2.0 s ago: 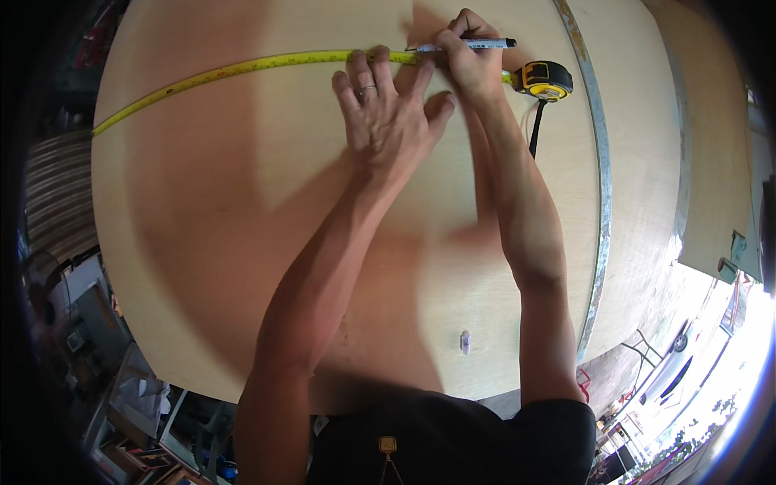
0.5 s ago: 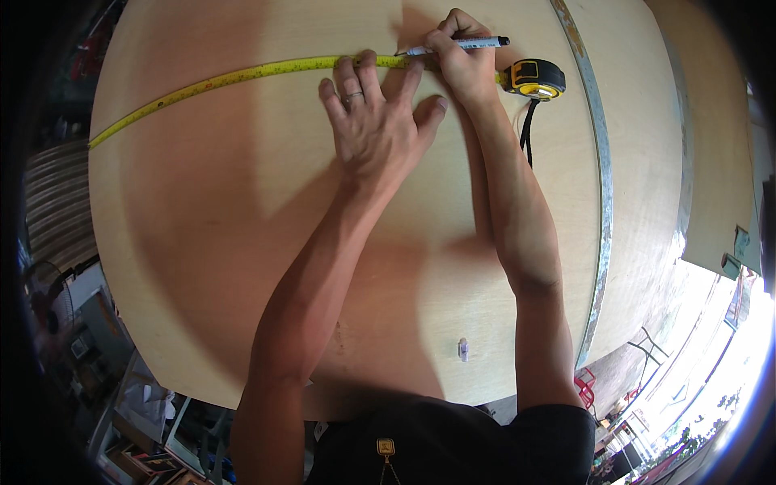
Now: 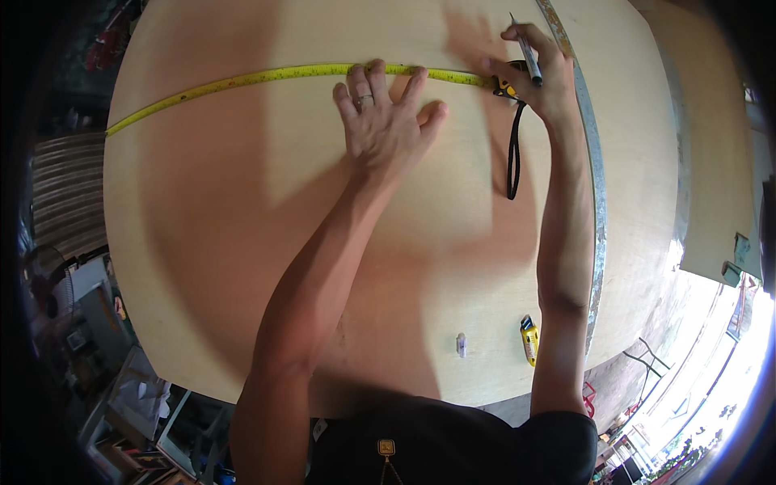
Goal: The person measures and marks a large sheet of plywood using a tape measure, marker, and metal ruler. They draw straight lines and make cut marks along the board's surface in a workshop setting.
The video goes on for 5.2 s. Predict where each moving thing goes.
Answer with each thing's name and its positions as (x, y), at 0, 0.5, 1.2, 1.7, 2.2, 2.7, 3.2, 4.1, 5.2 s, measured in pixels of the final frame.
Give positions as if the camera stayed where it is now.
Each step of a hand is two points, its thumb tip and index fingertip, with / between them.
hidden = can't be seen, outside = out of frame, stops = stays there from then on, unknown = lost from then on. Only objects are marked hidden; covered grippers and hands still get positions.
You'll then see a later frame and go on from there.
yellow and black tape measure: (512, 81) (513, 78) (508, 125) (475, 438) (354, 478) (274, 468) (219, 453) (184, 296) (220, 377)
white marker pen: (527, 53) (526, 72) (537, 123) (501, 480) outside (290, 478) (234, 466) (290, 445) (403, 463)
large plywood sheet: (406, 182) (406, 182) (406, 182) (406, 182) (406, 182) (406, 182) (406, 182) (385, 249) (410, 268)
left hand: (441, 109)/(418, 69) (441, 103)/(418, 65) (236, 204)/(190, 168) (153, 314)/(158, 316) (167, 312)/(175, 310) (227, 378)/(234, 367) (219, 435)/(228, 432) (183, 279)/(192, 268) (220, 354)/(220, 357)
right hand: (489, 57)/(511, 43) (494, 83)/(513, 58) (477, 106)/(522, 103) (507, 467)/(507, 453) outside (282, 470)/(286, 472) (225, 462)/(231, 462) (292, 444)/(296, 445) (407, 456)/(407, 461)

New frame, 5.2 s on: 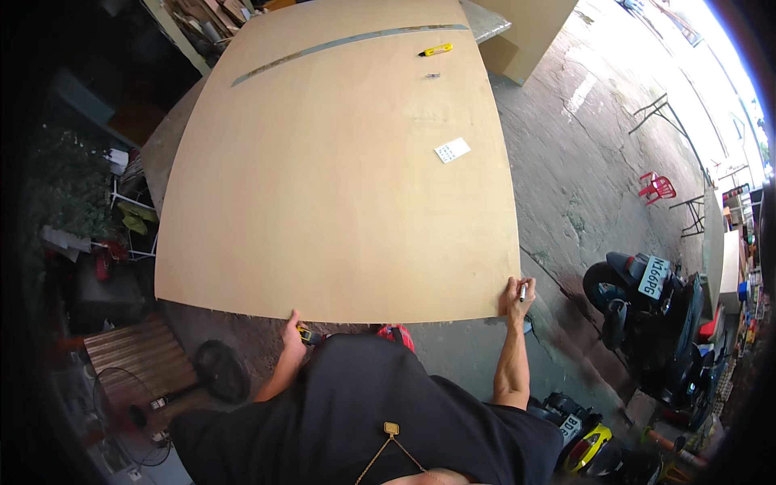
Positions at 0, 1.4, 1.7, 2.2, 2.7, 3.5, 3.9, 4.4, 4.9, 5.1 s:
yellow and black tape measure: (304, 333) (222, 341) (245, 354) (303, 355) (373, 315) (309, 175) (296, 168) (246, 127) stops
white marker pen: (523, 291) hidden hidden (533, 233) (414, 309) (442, 332) (440, 331) (322, 225) (287, 189) (286, 187)
large plywood sheet: (346, 139) (346, 126) (360, 131) (384, 129) (308, 149) stops
left hand: (294, 308)/(297, 316) (220, 315)/(218, 328) (246, 333)/(248, 334) (291, 337)/(305, 339) (380, 302)/(387, 297) (309, 186)/(314, 180) (304, 175)/(305, 151) (258, 133)/(238, 121) stops
right hand: (514, 278)/(522, 285) (370, 267)/(383, 276) (456, 252)/(468, 260) (514, 215)/(526, 222) (394, 297)/(405, 301) (441, 322)/(448, 327) (439, 315)/(445, 326) (319, 203)/(320, 205) (283, 178)/(286, 184) (279, 176)/(282, 181)

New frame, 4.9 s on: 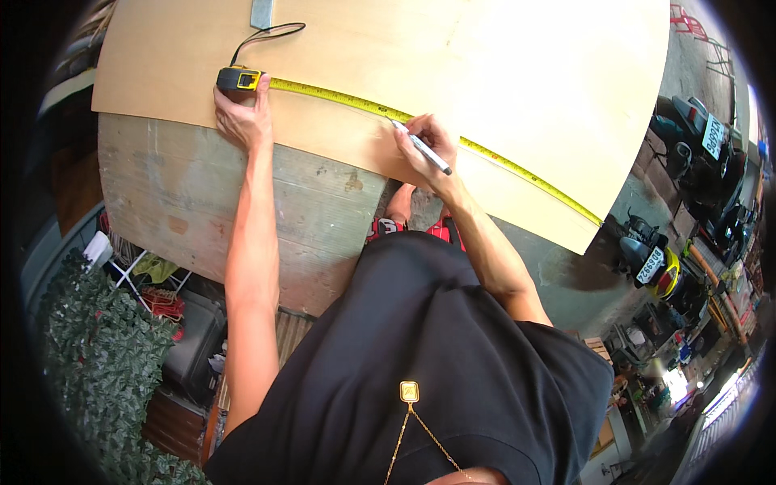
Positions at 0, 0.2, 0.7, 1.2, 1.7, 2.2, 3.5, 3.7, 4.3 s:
yellow and black tape measure: (240, 81) (242, 79) (244, 79) (243, 79) (243, 79) (243, 79) (241, 75) (242, 68) (435, 114)
white marker pen: (420, 145) (408, 139) (407, 132) (404, 132) (405, 131) (405, 132) (479, 170) (473, 159) (509, 175)
left hand: (273, 77)/(217, 85) (275, 76)/(218, 86) (276, 75)/(221, 85) (277, 75)/(220, 86) (276, 75)/(221, 85) (276, 75)/(221, 85) (270, 72)/(221, 83) (261, 70)/(221, 74) (462, 150)/(447, 120)
right hand: (399, 131)/(409, 136) (378, 124)/(394, 132) (377, 112)/(392, 124) (376, 113)/(391, 124) (377, 112)/(389, 124) (377, 113)/(390, 124) (468, 148)/(470, 145) (465, 143)/(466, 138) (493, 159)/(504, 156)

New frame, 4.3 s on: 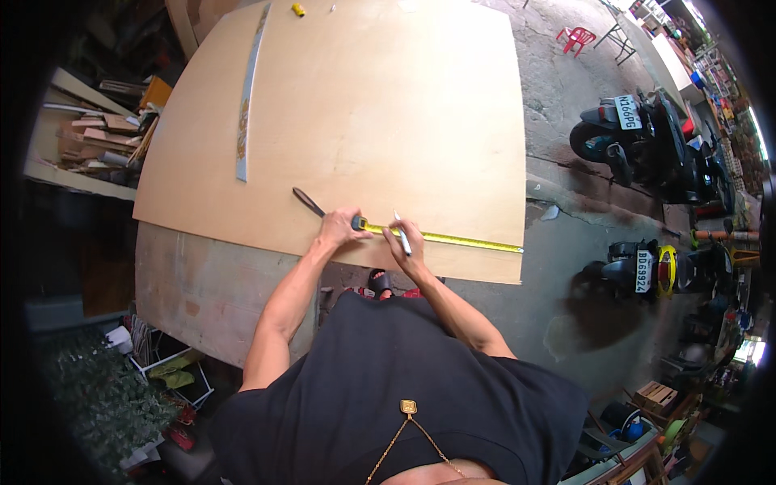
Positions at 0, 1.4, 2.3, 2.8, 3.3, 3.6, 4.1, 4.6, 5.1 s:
yellow and black tape measure: (356, 223) (255, 292) (434, 219) (306, 343) stops
white marker pen: (404, 239) (464, 213) (535, 251) (556, 296) (540, 292) (522, 300) (546, 254) (536, 130) (539, 114)
large plywood sheet: (346, 121) (346, 121) (346, 121) (350, 117) (340, 144) (329, 181) (332, 175) (336, 181) (339, 182)
left hand: (371, 237)/(356, 220) (261, 286)/(244, 290) (430, 226)/(426, 204) (466, 256)/(461, 263) (409, 303)/(408, 306) (343, 367)/(343, 367) (324, 406)/(328, 412) (366, 382)/(352, 405) (368, 383)/(370, 379)
right hand: (387, 232)/(393, 226) (454, 205)/(450, 196) (523, 248)/(532, 243) (548, 292)/(555, 292) (529, 288)/(537, 285) (510, 297)/(518, 293) (540, 244)/(539, 246) (526, 130)/(533, 127) (528, 114)/(536, 113)

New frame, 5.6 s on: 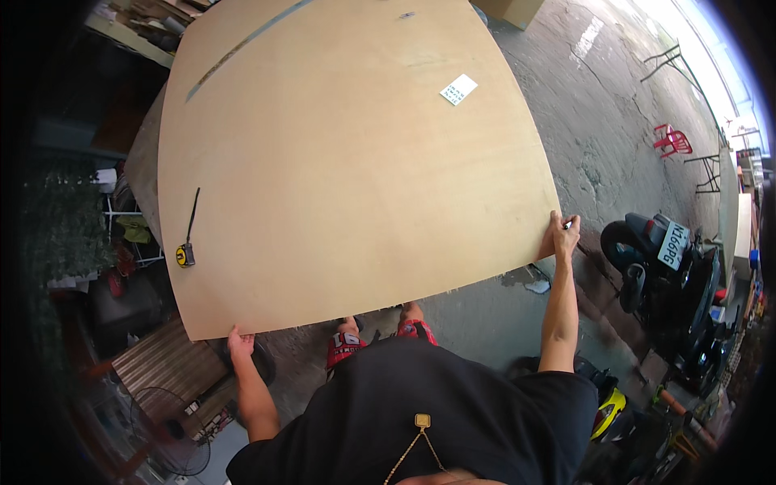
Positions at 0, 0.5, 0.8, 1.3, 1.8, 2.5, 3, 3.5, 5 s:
yellow and black tape measure: (184, 256) (184, 256) (163, 247) (212, 230) (381, 209) (309, 102) (303, 78) (243, 97) (181, 129)
white marker pen: (569, 224) (550, 262) (549, 250) (374, 229) (432, 206) (524, 97) (512, 70) (517, 85) (291, 158)
left hand: (233, 322)/(239, 322) (194, 288)/(174, 293) (187, 252)/(170, 232) (242, 228)/(238, 217) (389, 203)/(373, 176) (302, 120)/(284, 131) (301, 92)/(277, 101) (254, 109)/(223, 111) (205, 131)/(185, 133)
right hand: (556, 212)/(567, 224) (538, 249)/(549, 261) (534, 236)/(551, 244) (348, 236)/(355, 217) (399, 219)/(421, 211) (499, 90)/(515, 94) (498, 66)/(511, 69) (497, 79)/(510, 82) (284, 163)/(284, 154)

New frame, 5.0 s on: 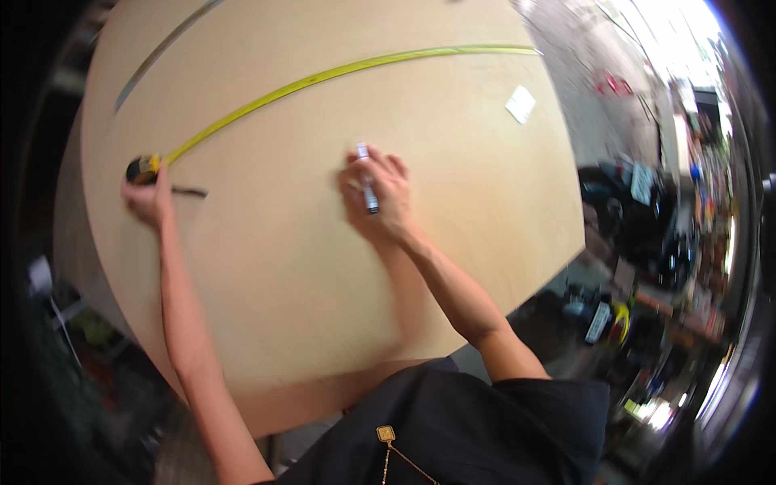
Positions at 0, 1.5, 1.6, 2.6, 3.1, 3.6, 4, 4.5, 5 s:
yellow and black tape measure: (144, 171) (104, 228) (104, 235) (105, 245) stops
white marker pen: (366, 178) (270, 145) (268, 149) (177, 171) (186, 170) stops
left hand: (162, 162)/(128, 175) (114, 221)/(88, 239) (115, 225)/(88, 244) (117, 230)/(92, 253) stops
right hand: (353, 187)/(353, 173) (251, 154)/(253, 135) (250, 158)/(253, 139) (158, 179)/(168, 177) (167, 184)/(178, 181) (169, 182)/(179, 179) (169, 184)/(181, 179) (167, 186)/(179, 180) (162, 169)/(176, 166)

